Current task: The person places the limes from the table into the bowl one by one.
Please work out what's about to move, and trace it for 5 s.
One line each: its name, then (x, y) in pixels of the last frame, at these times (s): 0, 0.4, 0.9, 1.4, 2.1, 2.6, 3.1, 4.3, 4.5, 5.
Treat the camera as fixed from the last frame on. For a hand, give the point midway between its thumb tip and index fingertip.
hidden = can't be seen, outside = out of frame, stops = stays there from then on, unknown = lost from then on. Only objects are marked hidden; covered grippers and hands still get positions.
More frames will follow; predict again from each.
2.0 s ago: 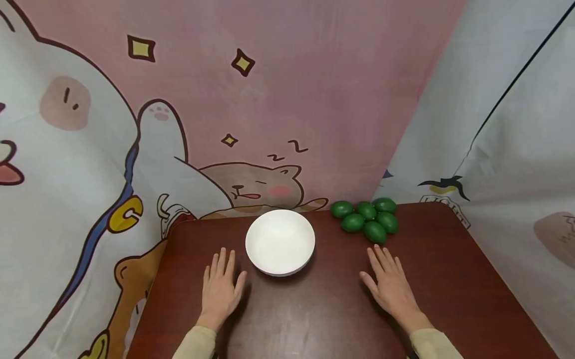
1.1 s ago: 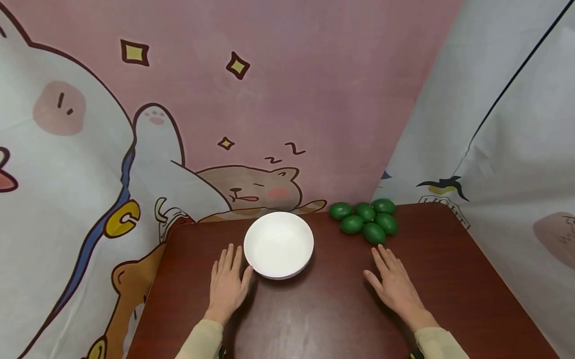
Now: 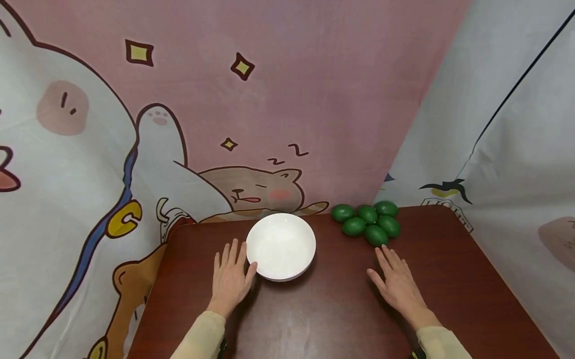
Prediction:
green lime: (376, 235) (376, 235) (376, 235) (376, 235) (376, 235) (376, 235) (375, 236) (373, 248) (370, 249) (363, 247)
right hand: (379, 260) (382, 259) (385, 253) (385, 247) (382, 239) (381, 236) (382, 237) (380, 246) (376, 247) (369, 245)

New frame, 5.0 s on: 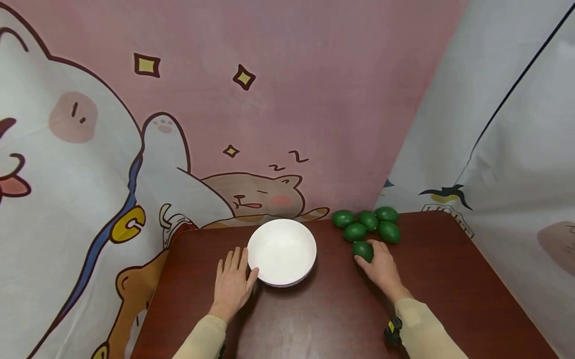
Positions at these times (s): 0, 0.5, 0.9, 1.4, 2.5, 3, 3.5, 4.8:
green lime: (363, 251) (358, 250) (354, 249) (347, 247) (332, 247) (325, 247) (320, 247) (308, 250)
right hand: (370, 250) (365, 248) (360, 247) (353, 245) (337, 245) (329, 244) (323, 245) (310, 248)

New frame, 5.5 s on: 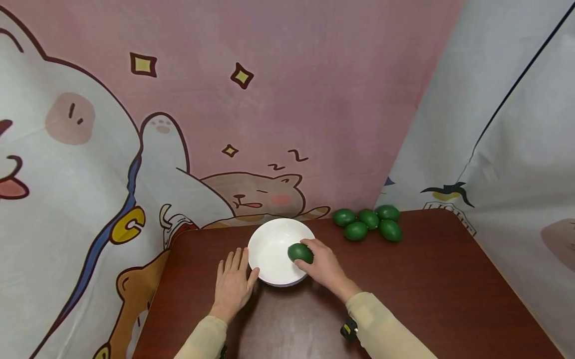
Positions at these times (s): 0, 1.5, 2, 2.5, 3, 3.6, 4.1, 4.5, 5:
green lime: (301, 254) (291, 265) stops
right hand: (304, 253) (294, 265) (295, 269) (296, 268) (295, 266) (300, 260) (315, 252) (327, 248) (341, 245)

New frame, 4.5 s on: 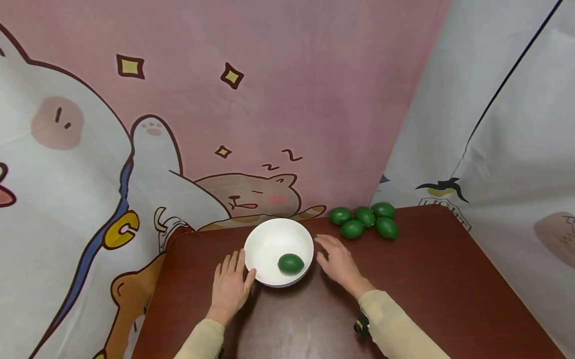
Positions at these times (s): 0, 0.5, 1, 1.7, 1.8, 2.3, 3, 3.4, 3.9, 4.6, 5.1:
green lime: (352, 229) (352, 229) (352, 229) (352, 229) (352, 229) (352, 229) (348, 231) (348, 231) (347, 234) (344, 239) (343, 242)
right hand: (323, 247) (337, 244) (346, 240) (354, 235) (355, 234) (357, 231) (357, 230) (357, 231) (356, 234) (354, 239) (353, 242)

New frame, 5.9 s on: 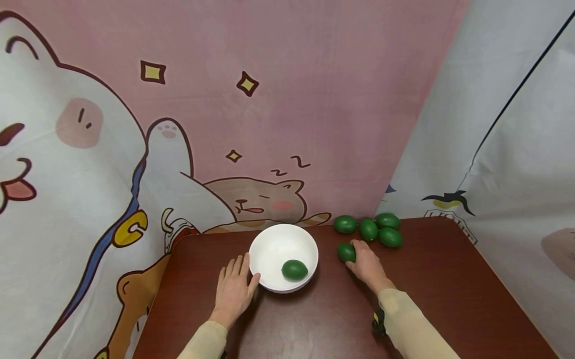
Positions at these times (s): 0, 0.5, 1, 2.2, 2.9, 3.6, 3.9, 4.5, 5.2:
green lime: (347, 253) (347, 253) (346, 253) (338, 247) (326, 245) (319, 243) (314, 244) (307, 246) (303, 248)
right hand: (356, 254) (355, 253) (354, 253) (344, 247) (332, 244) (324, 243) (320, 244) (313, 246) (309, 248)

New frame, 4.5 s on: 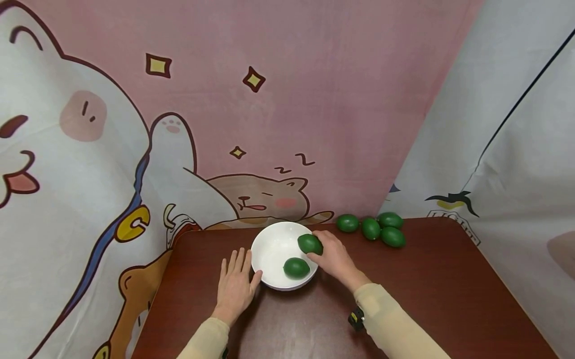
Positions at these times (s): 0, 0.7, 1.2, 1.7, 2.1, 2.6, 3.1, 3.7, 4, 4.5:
green lime: (310, 244) (306, 246) (303, 247) (302, 248) (302, 250) (301, 251) (302, 254) stops
right hand: (316, 245) (311, 246) (309, 247) (307, 249) (306, 250) (306, 250) (307, 255) (308, 259) (307, 257) (307, 254)

